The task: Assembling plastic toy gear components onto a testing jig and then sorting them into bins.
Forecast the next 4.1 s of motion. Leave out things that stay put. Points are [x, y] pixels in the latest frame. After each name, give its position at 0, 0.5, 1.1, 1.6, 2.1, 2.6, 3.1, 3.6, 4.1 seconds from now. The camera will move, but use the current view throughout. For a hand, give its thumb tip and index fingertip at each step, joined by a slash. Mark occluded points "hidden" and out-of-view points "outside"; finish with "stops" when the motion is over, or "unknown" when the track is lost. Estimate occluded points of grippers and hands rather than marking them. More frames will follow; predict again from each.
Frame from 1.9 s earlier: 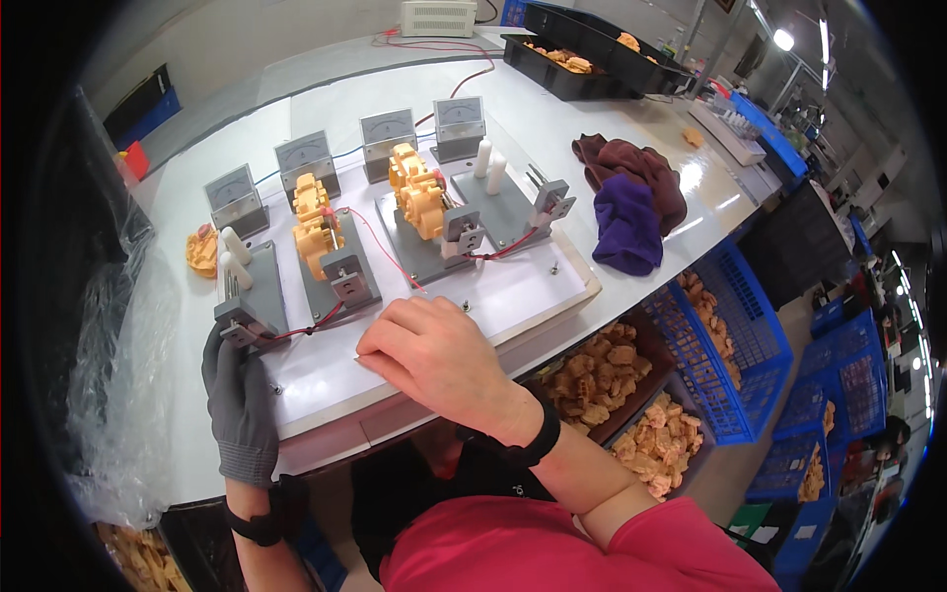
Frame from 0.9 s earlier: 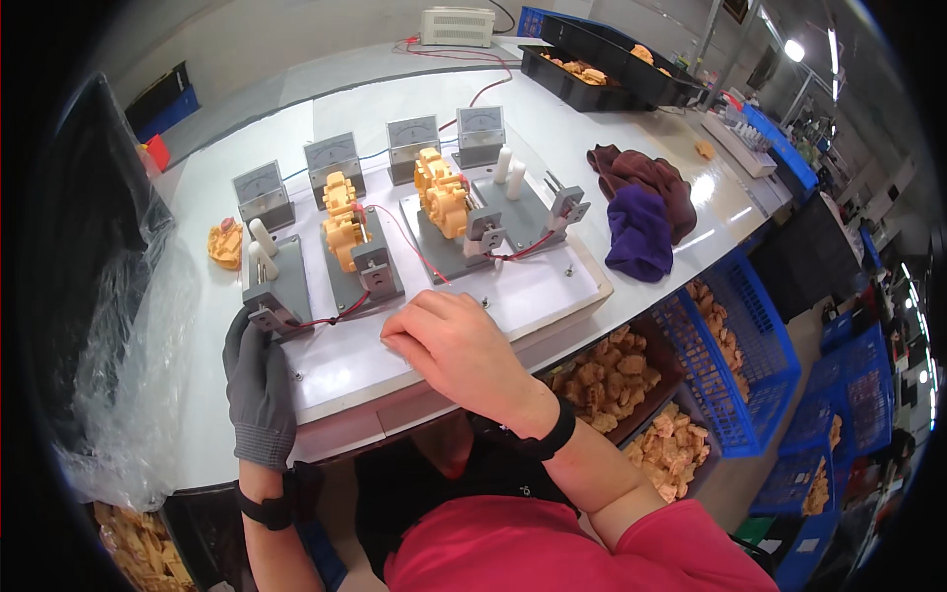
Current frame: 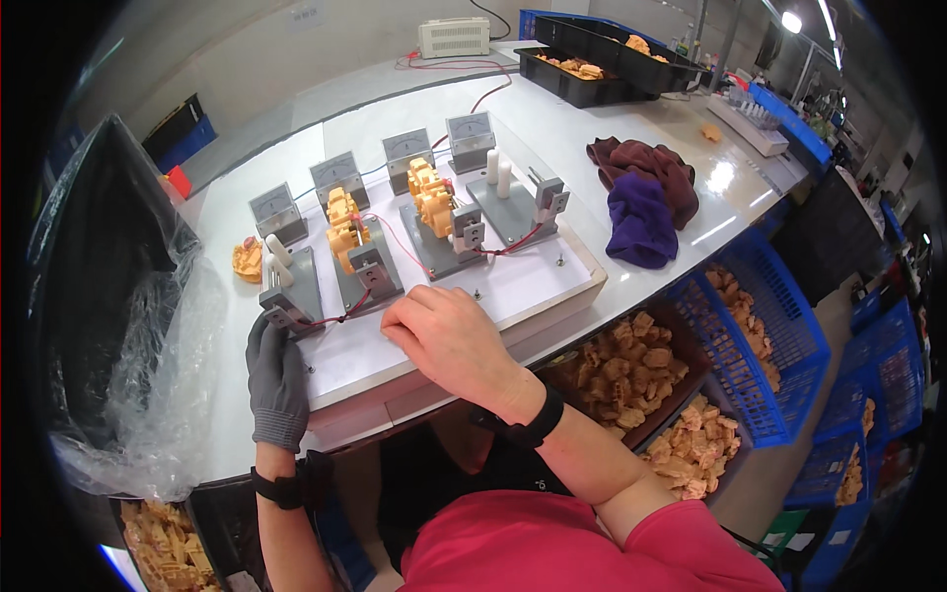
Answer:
yellow plastic toy gearbox: [345, 228] [345, 228] [345, 228] [352, 247] [339, 204] [542, 406] [639, 380] hidden hidden
left hand: [282, 347]/[280, 319] [282, 349]/[279, 319] [337, 195]/[320, 171] [384, 228]/[362, 200] [357, 168]/[333, 163] [528, 438]/[515, 344] [249, 408]/[228, 372] [258, 403]/[261, 372] [256, 408]/[261, 377]
right hand: [392, 330]/[398, 328] [391, 334]/[396, 331] [393, 322]/[396, 280] [368, 301]/[363, 253] [362, 308]/[367, 280] [544, 416]/[507, 384] [644, 370]/[652, 366] [485, 300]/[485, 293] [486, 305]/[486, 297]

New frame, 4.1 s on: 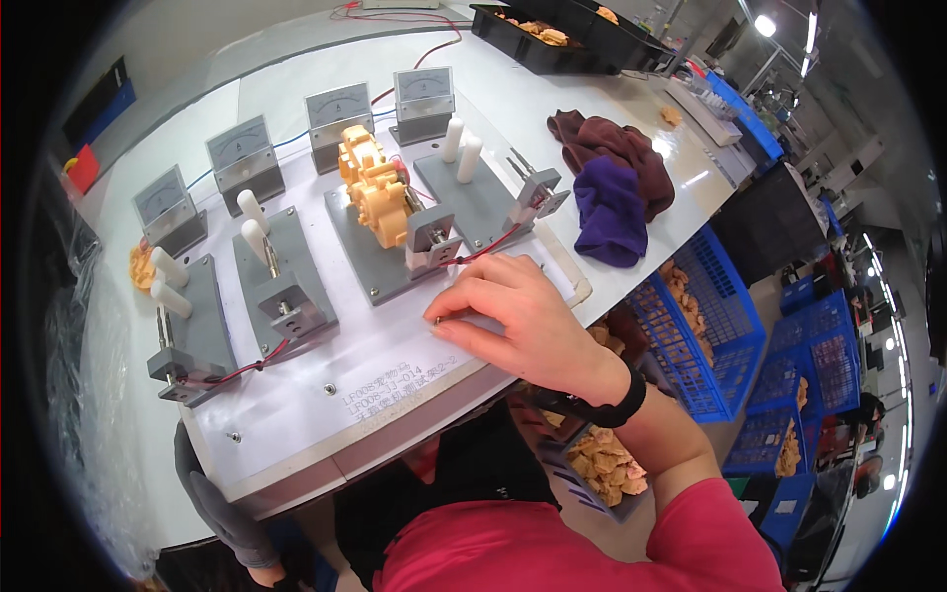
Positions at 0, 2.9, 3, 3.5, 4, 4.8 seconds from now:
left hand: [186, 476]/[181, 424] [178, 459]/[169, 411] [182, 459]/[167, 411] [180, 465]/[171, 410] stops

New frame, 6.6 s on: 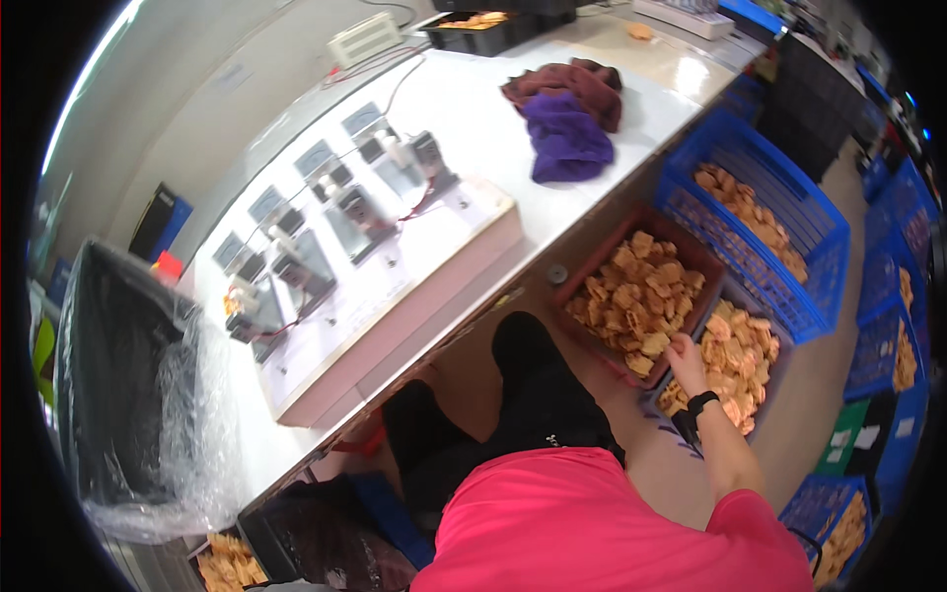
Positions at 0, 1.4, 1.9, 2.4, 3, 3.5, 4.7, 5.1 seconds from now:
yellow plastic toy gearbox: hidden [249, 335] [258, 377] [205, 369] [215, 300] [236, 295] stops
right hand: [666, 346]/[673, 335] [481, 228]/[474, 223] [321, 355]/[303, 337] [265, 349]/[252, 318] [264, 374]/[248, 341] [260, 372]/[248, 340] [290, 364]/[289, 361] [288, 378]/[286, 371]

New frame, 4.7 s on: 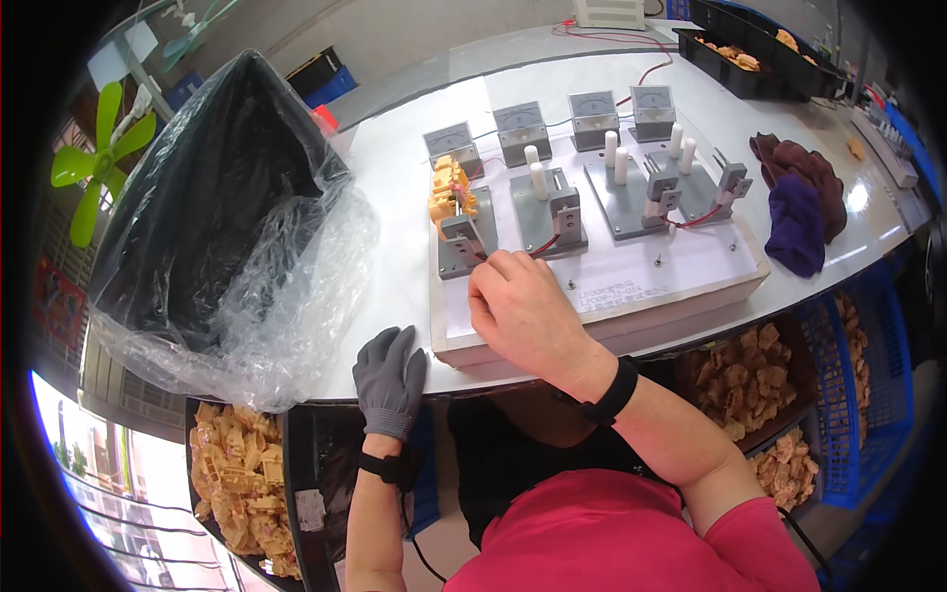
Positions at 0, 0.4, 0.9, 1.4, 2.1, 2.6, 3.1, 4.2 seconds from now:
left hand: [420, 356]/[409, 331] [402, 362]/[391, 336] [410, 358]/[400, 333] [414, 357]/[403, 332] unknown

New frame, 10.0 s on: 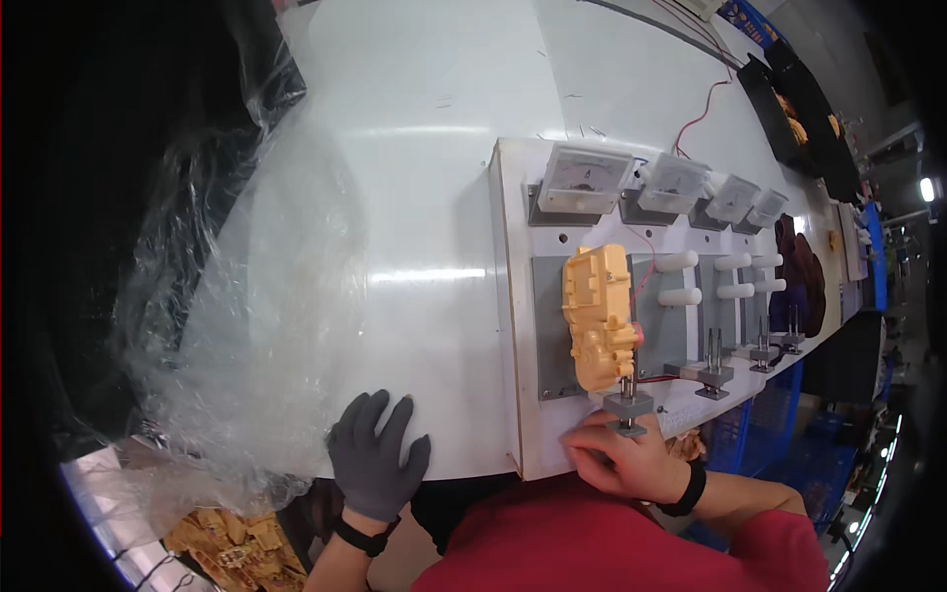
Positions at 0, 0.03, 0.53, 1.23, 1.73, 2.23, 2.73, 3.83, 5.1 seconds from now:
white testing jig with four meters: [666, 303] [666, 303] [666, 303] [669, 295] [661, 307] [673, 274] stops
black bin with clear plastic liner: [126, 222] [126, 222] [126, 222] [126, 222] [126, 222] [126, 222] [126, 222] [126, 222] [277, 52]
left hand: [418, 442]/[407, 403] [418, 441]/[406, 402] [459, 394]/[443, 341] [527, 356]/[519, 298] [432, 233]/[409, 155] [539, 164]/[543, 125] [517, 116]/[493, 81] [197, 485]/[194, 450] [119, 246]/[119, 225]
right hand: [577, 451]/[570, 442] [575, 451]/[570, 441] [569, 462]/[580, 429] [729, 392]/[722, 406] [728, 408]/[727, 414] [718, 427]/[721, 433] [715, 426]/[715, 432] [801, 201]/[787, 217] outside

